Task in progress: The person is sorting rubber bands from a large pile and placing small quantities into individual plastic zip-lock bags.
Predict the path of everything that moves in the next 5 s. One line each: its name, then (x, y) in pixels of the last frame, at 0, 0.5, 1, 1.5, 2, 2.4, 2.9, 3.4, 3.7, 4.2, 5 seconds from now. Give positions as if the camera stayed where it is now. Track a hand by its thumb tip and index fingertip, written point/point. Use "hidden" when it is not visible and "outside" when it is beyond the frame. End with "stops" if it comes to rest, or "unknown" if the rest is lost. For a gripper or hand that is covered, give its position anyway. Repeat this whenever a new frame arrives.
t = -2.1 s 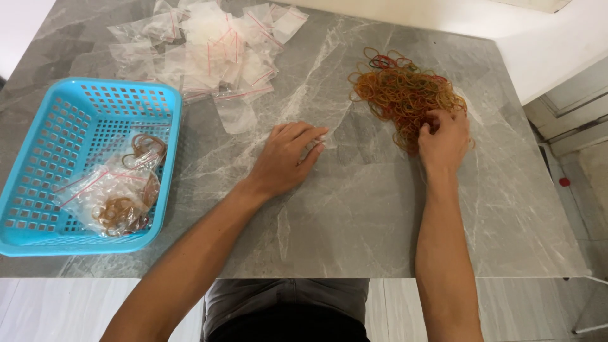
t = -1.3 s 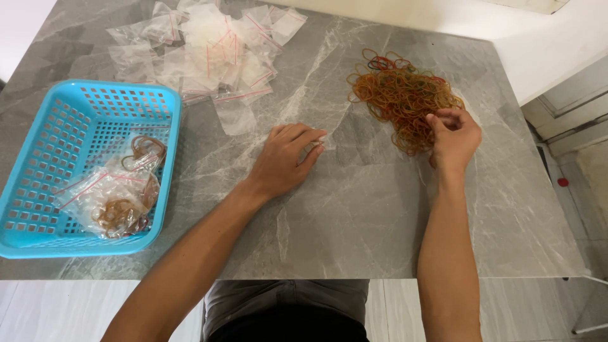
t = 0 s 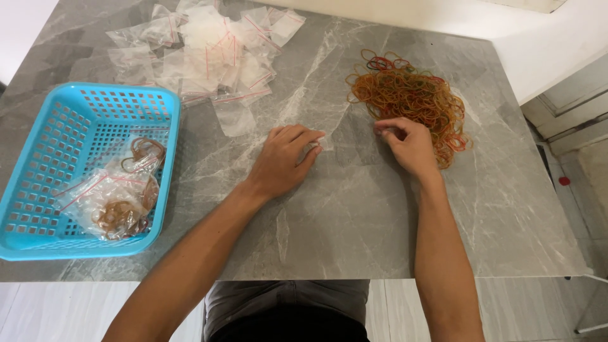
dark red rubber band: (379, 129) (378, 139) (379, 141) (326, 145) (320, 148) hidden hidden hidden hidden hidden hidden
orange-brown rubber band: hidden hidden hidden hidden hidden hidden hidden hidden hidden (455, 113) (432, 112)
right hand: (383, 133)/(375, 125) (382, 133)/(383, 130) (379, 143)/(379, 140) (330, 148)/(331, 143) (326, 136)/(323, 163) (325, 150)/(319, 147) (342, 134)/(338, 133) (444, 121)/(445, 126) (431, 122)/(435, 127) (455, 116)/(454, 114) (426, 113)/(436, 112)

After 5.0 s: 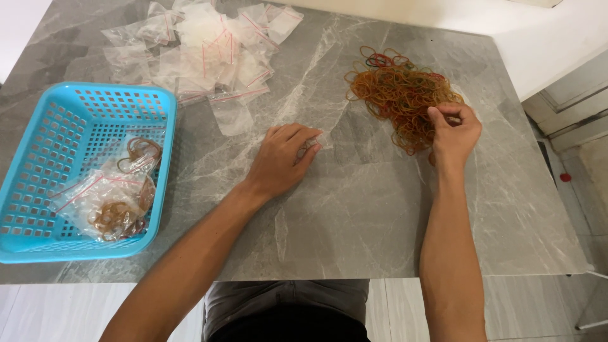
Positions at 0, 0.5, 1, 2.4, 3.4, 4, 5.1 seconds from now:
orange-brown rubber band: (432, 109) (425, 108) (374, 123) (323, 148) (315, 150) hidden hidden
left hand: (317, 146)/(320, 134) (317, 146)/(320, 135) (317, 148)/(321, 134) (325, 156)/(329, 137) (320, 153)/(326, 135) (328, 166)/(327, 126) (325, 163)/(327, 134)
right hand: (426, 110)/(436, 110) (423, 105)/(429, 105) (371, 120)/(378, 113) (321, 147)/(324, 145) (323, 153)/(316, 146) (334, 141)/(326, 136) (329, 145)/(319, 140)

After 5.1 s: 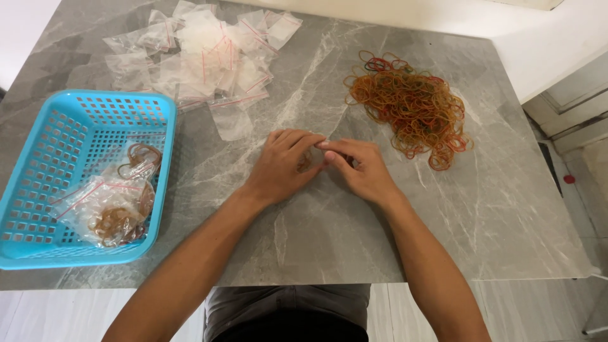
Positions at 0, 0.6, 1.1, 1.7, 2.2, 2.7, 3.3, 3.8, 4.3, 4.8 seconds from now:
small clear zip-lock bag: (310, 157) (316, 151) (314, 149) (315, 151) (317, 152) (320, 157) (313, 158) (315, 173) (327, 163) (323, 171)
red rubber band: hidden hidden (434, 112) (426, 113) (355, 136) (328, 156) hidden hidden hidden hidden
left hand: (323, 166)/(325, 138) (319, 160)/(322, 133) (319, 158)/(321, 131) (320, 159)/(322, 135) (322, 159)/(323, 135) (323, 167)/(327, 146) (324, 167)/(328, 137) (323, 152)/(324, 144) (319, 150)/(317, 145) (325, 154)/(322, 152)
right hand: (327, 149)/(317, 144) (438, 122)/(438, 115) (432, 114)/(439, 110) (423, 116)/(433, 116) (348, 134)/(356, 127) (320, 160)/(313, 164) (326, 156)/(315, 156) (329, 159)/(321, 157) (333, 148)/(335, 138) (324, 159)/(325, 160)

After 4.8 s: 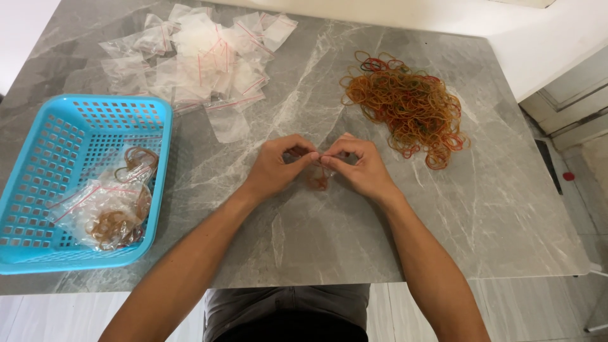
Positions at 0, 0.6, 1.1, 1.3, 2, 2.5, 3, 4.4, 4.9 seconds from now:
small clear zip-lock bag: (319, 172) (317, 169) (316, 167) (314, 174) (314, 171) (322, 161) (321, 163) (323, 145) (213, 121)
left hand: (321, 155)/(318, 153) (319, 153)/(315, 149) (320, 157)/(316, 151) (320, 159)/(316, 153) (315, 152)/(314, 155) (316, 151)/(314, 165) (314, 152)/(309, 160) (306, 138)/(306, 152) (304, 138)/(304, 154)
right hand: (320, 160)/(321, 161) (323, 156)/(326, 154) (328, 154)/(329, 155) (321, 160)/(323, 154) (320, 157)/(319, 160) (320, 155)/(323, 144) (314, 158)/(316, 151) (340, 127)/(336, 129) (220, 123)/(222, 120)

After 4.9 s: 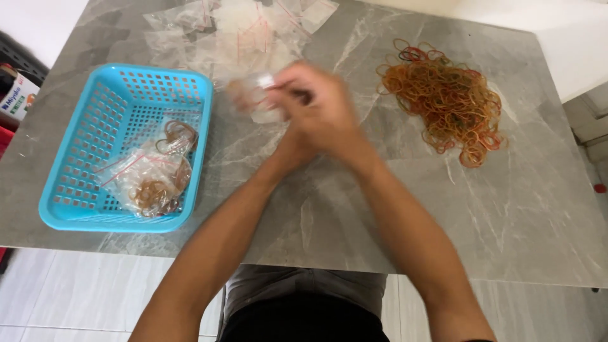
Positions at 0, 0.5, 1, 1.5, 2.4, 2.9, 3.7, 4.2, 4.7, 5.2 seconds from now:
small clear zip-lock bag: (253, 95) (102, 142) (125, 141) stops
small clear zip-lock bag: hidden hidden hidden (300, 74) (335, 123) (338, 131) (334, 127) (332, 126) (331, 131) (333, 126)
left hand: (338, 119)/(336, 136) (336, 122)/(333, 141) (299, 96)/(293, 115) (295, 90)/(300, 100) (330, 116)/(326, 115) (339, 133)/(340, 129) (330, 136)/(331, 124) (324, 130)/(321, 129) (330, 131)/(327, 128) (329, 127)/(327, 124)
right hand: (266, 95)/(268, 92) (107, 116)/(87, 106) (302, 80)/(280, 67) (310, 74)/(311, 62) (348, 119)/(348, 117) (335, 127)/(339, 123) (342, 130)/(341, 124) (338, 131)/(342, 127) (330, 134)/(335, 124) (339, 134)/(335, 117)

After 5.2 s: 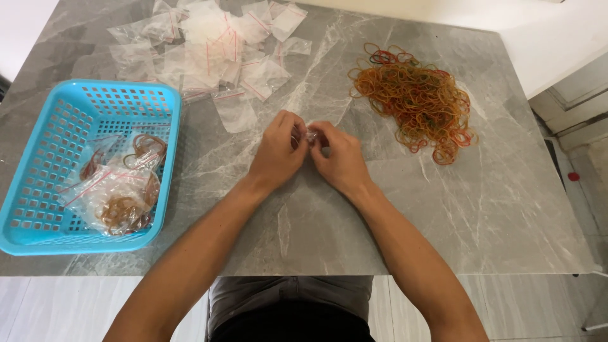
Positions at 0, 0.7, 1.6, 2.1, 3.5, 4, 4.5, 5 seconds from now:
small clear zip-lock bag: (308, 135) (306, 134) (311, 136) (306, 129) (317, 146) (318, 144) stops
yellow-brown rubber band: hidden hidden hidden hidden hidden hidden (399, 99) (358, 113)
left hand: (303, 137)/(301, 134) (308, 141)/(304, 134) (308, 138)/(308, 132) (299, 139)/(315, 122) (327, 156)/(328, 128) (325, 153)/(326, 129) stops
right hand: (315, 143)/(309, 127) (312, 137)/(309, 130) (314, 140)/(309, 128) (318, 137)/(317, 129) (333, 132)/(332, 132) (386, 122)/(390, 112) (398, 104)/(398, 108) (362, 114)/(360, 109)

